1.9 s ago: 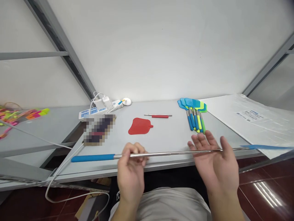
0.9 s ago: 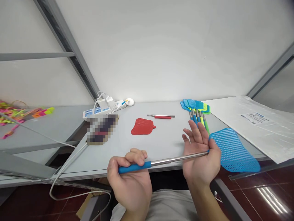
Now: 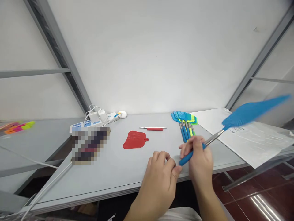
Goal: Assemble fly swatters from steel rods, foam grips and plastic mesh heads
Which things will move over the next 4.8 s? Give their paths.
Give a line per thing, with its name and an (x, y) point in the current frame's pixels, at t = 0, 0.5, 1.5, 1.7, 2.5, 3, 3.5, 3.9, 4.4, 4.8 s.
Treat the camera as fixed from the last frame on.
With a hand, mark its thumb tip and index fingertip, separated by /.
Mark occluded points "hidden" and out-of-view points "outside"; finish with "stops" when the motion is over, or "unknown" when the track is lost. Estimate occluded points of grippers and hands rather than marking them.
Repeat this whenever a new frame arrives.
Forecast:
blue telescopic fly swatter: (225, 129) (188, 123) stops
red foam grip: (155, 130) (155, 130) (151, 146) (146, 154) (173, 167) (178, 173) (174, 172) (162, 171) (144, 181) (128, 186)
telescopic steel rod: (153, 128) (153, 128) (146, 138) (144, 132) (216, 154) (224, 153) (215, 153) (207, 149) (177, 163) (167, 175)
left hand: (178, 166)/(179, 173) (138, 151)/(138, 145) (142, 155)/(143, 145) (150, 159)/(153, 153) (166, 173)/(174, 178) (171, 179)/(180, 180) (163, 174)/(174, 185) (152, 175)/(161, 187) (139, 172)/(141, 192) (107, 168)/(120, 182)
right hand: (200, 138)/(191, 140) (188, 124)/(191, 122) (143, 130)/(145, 134) (149, 128)/(147, 134) (227, 144)/(223, 145) (240, 142)/(236, 142) (229, 138)/(224, 143) (218, 139)/(213, 142) (175, 164)/(178, 164) (163, 180)/(166, 175)

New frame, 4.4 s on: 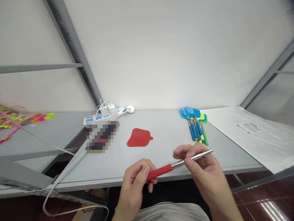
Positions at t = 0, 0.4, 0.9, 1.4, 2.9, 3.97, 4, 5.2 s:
red foam grip: (154, 174) (142, 176) (121, 177) (122, 172) (153, 179) (155, 180) (155, 180) hidden
telescopic steel rod: (189, 160) (180, 169) (151, 176) (142, 169) (172, 161) (174, 163) (174, 163) (173, 171)
red plastic mesh head: (139, 138) (139, 138) (139, 138) (139, 138) (205, 131) (207, 133) (207, 133) (209, 140)
left hand: (148, 164)/(150, 183) (119, 159)/(130, 172) (106, 157)/(116, 163) (109, 152)/(123, 160) (165, 170)/(167, 175) (167, 170)/(171, 177) (167, 170)/(171, 177) (167, 175)/(171, 187)
right hand: (186, 160)/(188, 160) (173, 174)/(176, 170) (155, 181)/(150, 179) (146, 169)/(142, 173) (208, 132)/(203, 137) (197, 140)/(195, 147) (195, 140)/(194, 148) (189, 150)/(195, 167)

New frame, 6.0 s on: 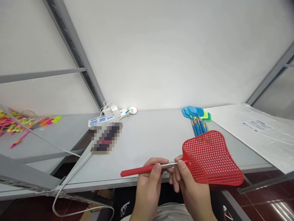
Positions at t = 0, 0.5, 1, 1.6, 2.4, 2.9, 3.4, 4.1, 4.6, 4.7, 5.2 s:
red foam grip: (139, 171) (109, 170) (92, 162) (95, 158) (74, 161) (124, 165) (151, 157) (154, 182) (156, 177) (154, 174) (128, 171)
telescopic steel rod: (167, 165) (172, 155) (183, 150) (196, 147) (180, 151) (222, 156) (243, 154) (229, 150) (230, 152) (229, 160) (210, 164)
red plastic mesh head: (211, 158) (245, 139) (291, 136) outside outside outside outside (286, 114) (283, 132) (282, 136) (279, 152)
left hand: (161, 164)/(169, 163) (133, 160)/(141, 160) (111, 154)/(120, 156) (135, 148)/(143, 148) (97, 151)/(107, 155) (146, 157)/(158, 155) (117, 156)/(119, 165) (131, 162)/(151, 173) (155, 165)/(159, 169) (154, 164)/(153, 175) (124, 152)/(127, 160)
right hand: (178, 161)/(174, 162) (214, 141)/(208, 142) (240, 134)/(232, 141) (231, 140)/(223, 145) (261, 140)/(257, 145) (205, 151)/(199, 156) (237, 147)/(230, 155) (207, 155)/(203, 166) (192, 161)/(180, 154) (198, 162)/(183, 151) (242, 151)/(249, 165)

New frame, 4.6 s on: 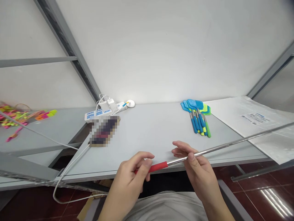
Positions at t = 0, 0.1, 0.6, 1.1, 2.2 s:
red foam grip: (152, 168) (150, 166) (123, 164) (132, 161) (158, 162)
telescopic steel rod: (227, 144) (225, 152) (206, 156) (204, 152) (180, 155)
red plastic mesh head: (285, 123) (284, 127) (278, 143) (285, 139) (223, 141)
left hand: (150, 157)/(155, 161) (150, 157)/(149, 167) (120, 145)/(122, 152) (128, 146)/(131, 153) (159, 150)/(159, 156)
right hand: (188, 153)/(177, 146) (194, 154)/(180, 143) (239, 143)/(244, 156) (210, 139)/(196, 145) (200, 143)/(185, 130)

